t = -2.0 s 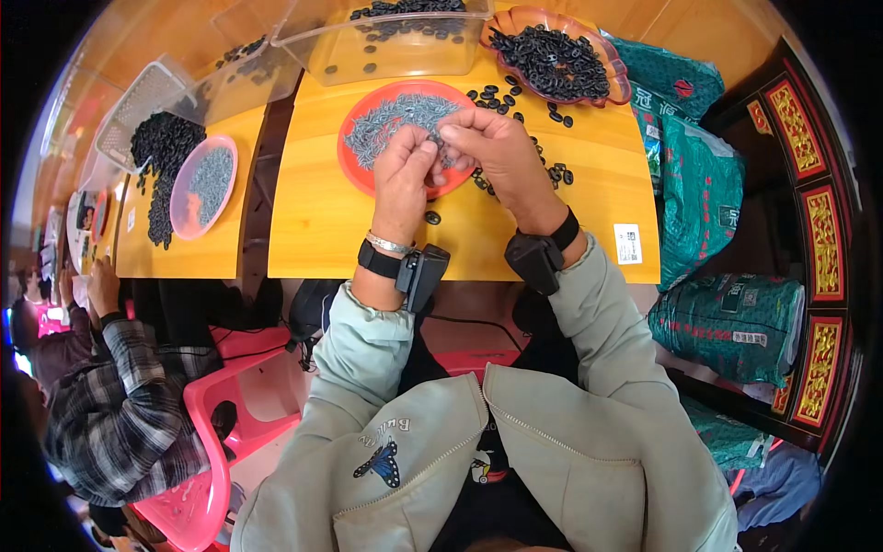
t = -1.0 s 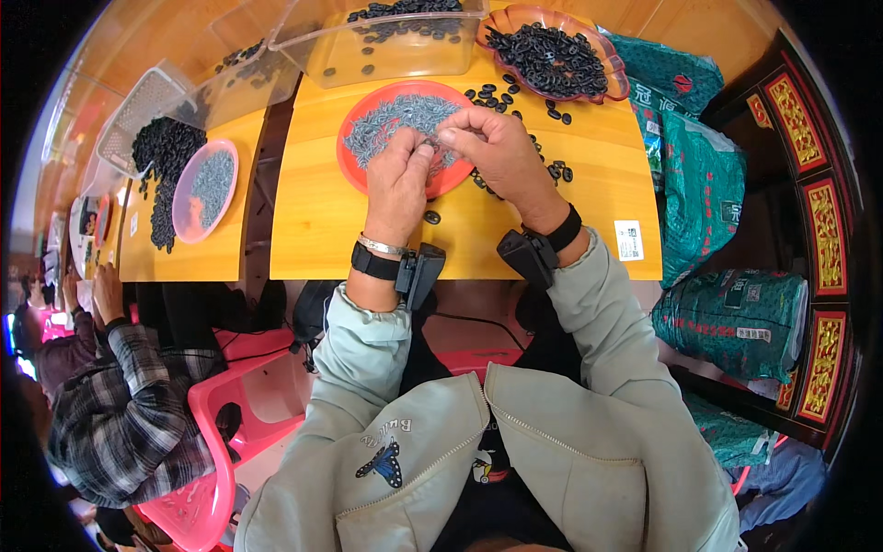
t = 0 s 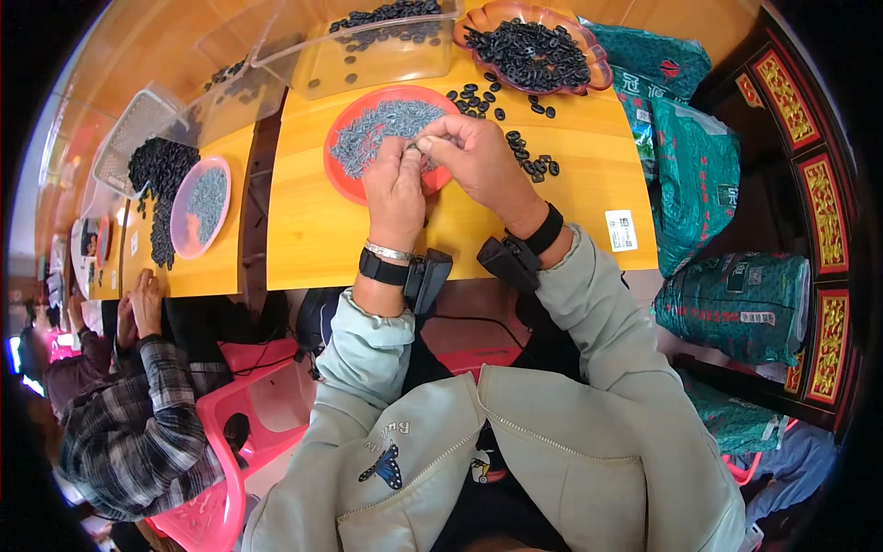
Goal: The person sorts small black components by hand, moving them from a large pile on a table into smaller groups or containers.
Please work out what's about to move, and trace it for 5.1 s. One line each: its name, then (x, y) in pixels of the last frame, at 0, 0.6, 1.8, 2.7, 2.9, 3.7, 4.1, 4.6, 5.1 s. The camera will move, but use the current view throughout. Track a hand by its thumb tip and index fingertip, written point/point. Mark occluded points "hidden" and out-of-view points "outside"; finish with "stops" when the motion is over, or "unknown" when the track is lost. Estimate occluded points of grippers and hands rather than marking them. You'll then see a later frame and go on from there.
black oval plastic cover: hidden hidden (435, 139) (417, 142) (420, 139) (430, 134) (429, 134) (418, 139) (417, 140)
left hand: (414, 151)/(416, 156) (397, 148)/(403, 154) (404, 147)/(413, 149) (396, 145)/(408, 146) (400, 145)/(412, 147) (413, 150)/(421, 156) stops
right hand: (427, 145)/(423, 145) (504, 122)/(496, 112) (445, 137)/(434, 126) (426, 150)/(417, 152) (432, 138)/(422, 143) (442, 129)/(429, 126) (438, 131)/(429, 128) (431, 141)/(421, 133) (433, 143)/(420, 136)

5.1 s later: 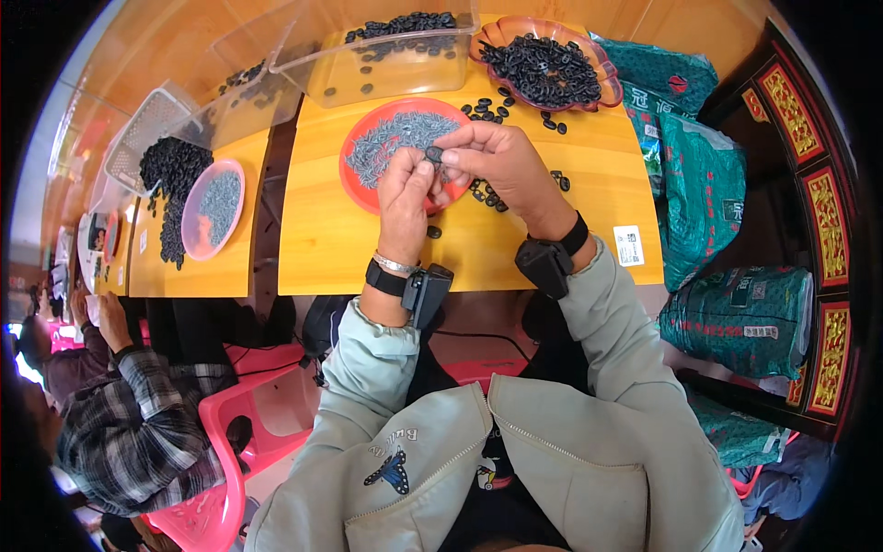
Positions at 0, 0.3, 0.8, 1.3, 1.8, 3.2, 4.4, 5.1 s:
left hand: (426, 163)/(432, 172) (423, 159)/(431, 135) (416, 166)/(432, 129) (417, 170)/(431, 134) (424, 170)/(438, 134) (397, 143)/(416, 142) (444, 160)/(451, 163) (438, 165)/(445, 171)
right hand: (449, 156)/(437, 149) (452, 154)/(438, 145) (445, 162)/(432, 159) (440, 173)/(428, 167) (447, 172)/(434, 160) (505, 130)/(511, 129) (456, 156)/(444, 149) (454, 166)/(448, 166)

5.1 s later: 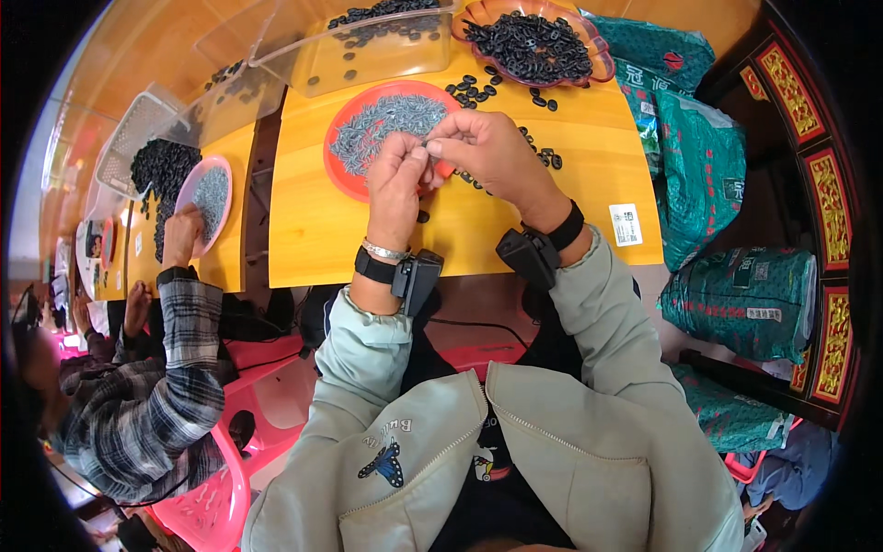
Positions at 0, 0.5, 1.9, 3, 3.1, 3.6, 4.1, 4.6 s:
black oval plastic base: (424, 145) (419, 144) (400, 141) hidden hidden hidden hidden (412, 142)
small silver metal pin: hidden hidden hidden hidden hidden (414, 124) (431, 118) (418, 139)
left hand: (419, 149)/(426, 155) (406, 147)/(426, 158) (396, 142)/(401, 144) (350, 130)/(355, 136) (350, 130)/(356, 134) (361, 129)/(367, 136) (404, 139)/(408, 145) (405, 144)/(414, 147)
right hand: (435, 149)/(429, 149) (428, 148)/(424, 150) (441, 141)/(437, 141) (422, 147)/(427, 146) (420, 150)/(425, 147) (416, 130)/(421, 126) (441, 119)/(433, 115) (430, 138)/(419, 135)

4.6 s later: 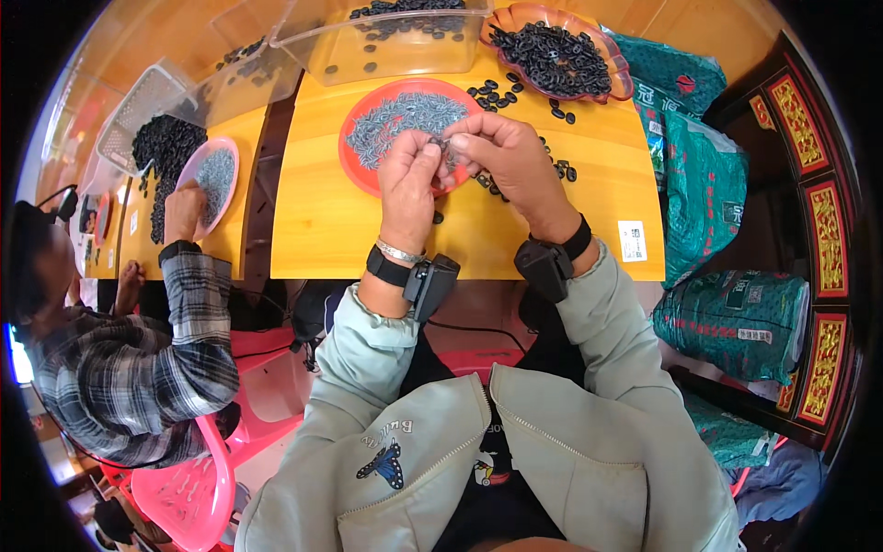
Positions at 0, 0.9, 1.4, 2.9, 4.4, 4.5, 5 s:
black oval plastic base: (439, 144) (452, 150) (451, 150) (420, 142) (429, 147) stops
black oval plastic cover: hidden hidden hidden (518, 131) (450, 135) stops
left hand: (432, 145)/(440, 148) (446, 157)/(446, 155) (450, 154)/(453, 160) (418, 146)/(425, 152) (428, 151)/(435, 152) stops
right hand: (458, 141)/(447, 137) (473, 146)/(469, 142) (475, 147)/(471, 146) (521, 135)/(522, 126) (464, 137)/(454, 127) (462, 138)/(453, 129) (459, 142)/(450, 131)

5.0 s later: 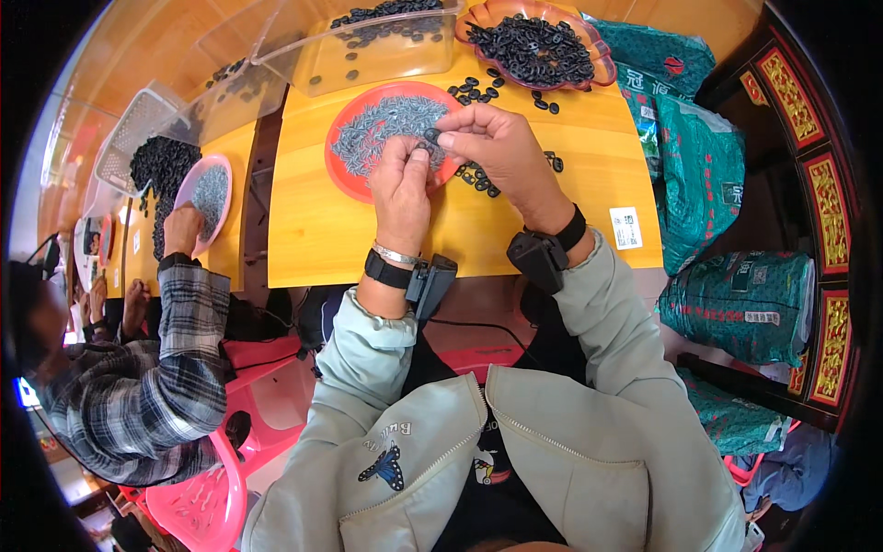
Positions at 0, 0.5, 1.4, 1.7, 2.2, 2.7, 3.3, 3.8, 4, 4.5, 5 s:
black oval plastic base: (422, 146) (420, 146) (418, 146) (420, 150) (426, 148) (427, 154) (438, 157) (434, 156) (428, 157) (427, 167) (425, 166)
black oval plastic cover: (433, 135) (425, 140) (420, 142) (423, 146) (428, 146) (428, 151) (441, 153) (434, 149) (428, 150) (427, 160) (425, 159)
left hand: (421, 152)/(426, 153) (417, 151)/(424, 158) (411, 148)/(417, 163) (412, 151)/(418, 167) (416, 150)/(423, 160) (414, 150)/(423, 155) (441, 166)/(433, 140) (434, 166)/(425, 140) (429, 165)/(418, 140) (432, 175)/(419, 154) (432, 174)/(417, 152)
right hand: (447, 139)/(438, 129) (435, 153)/(426, 138) (433, 154)/(424, 142) (434, 159)/(427, 147) (439, 160)/(434, 137) (434, 163)/(423, 152) (454, 153)/(441, 144) (449, 164)/(432, 140) (445, 166)/(425, 140) (448, 171)/(427, 149) (450, 169)/(428, 148)

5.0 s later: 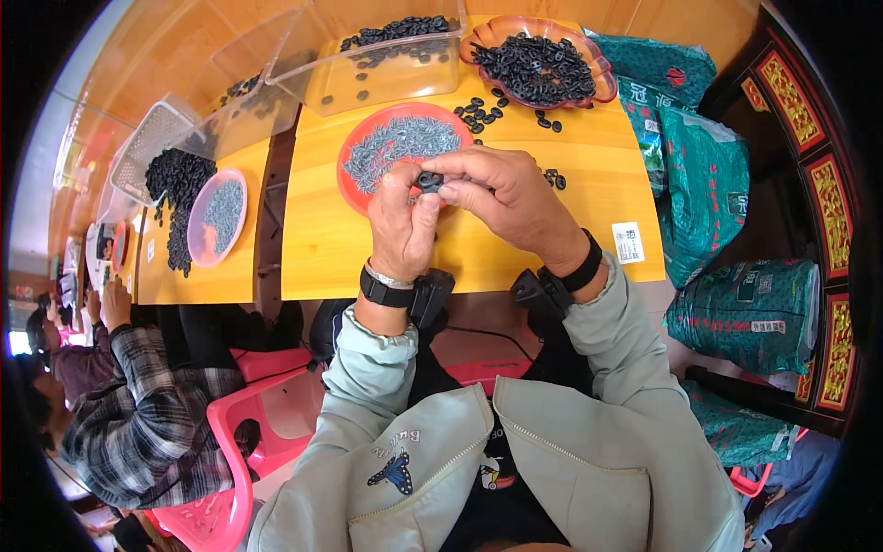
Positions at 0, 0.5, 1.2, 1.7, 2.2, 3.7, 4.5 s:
left hand: (436, 193)/(421, 172) (433, 190)/(426, 173) (436, 182)/(430, 165) (397, 161)/(401, 156) (352, 151)/(363, 153) (394, 158)/(403, 165) (408, 162)/(413, 168)
right hand: (452, 189)/(432, 169) (450, 188)/(433, 171) (450, 178)/(435, 163) (453, 51)/(449, 43) (499, 131)/(498, 126) (540, 148)/(537, 145) (534, 151)/(537, 146)

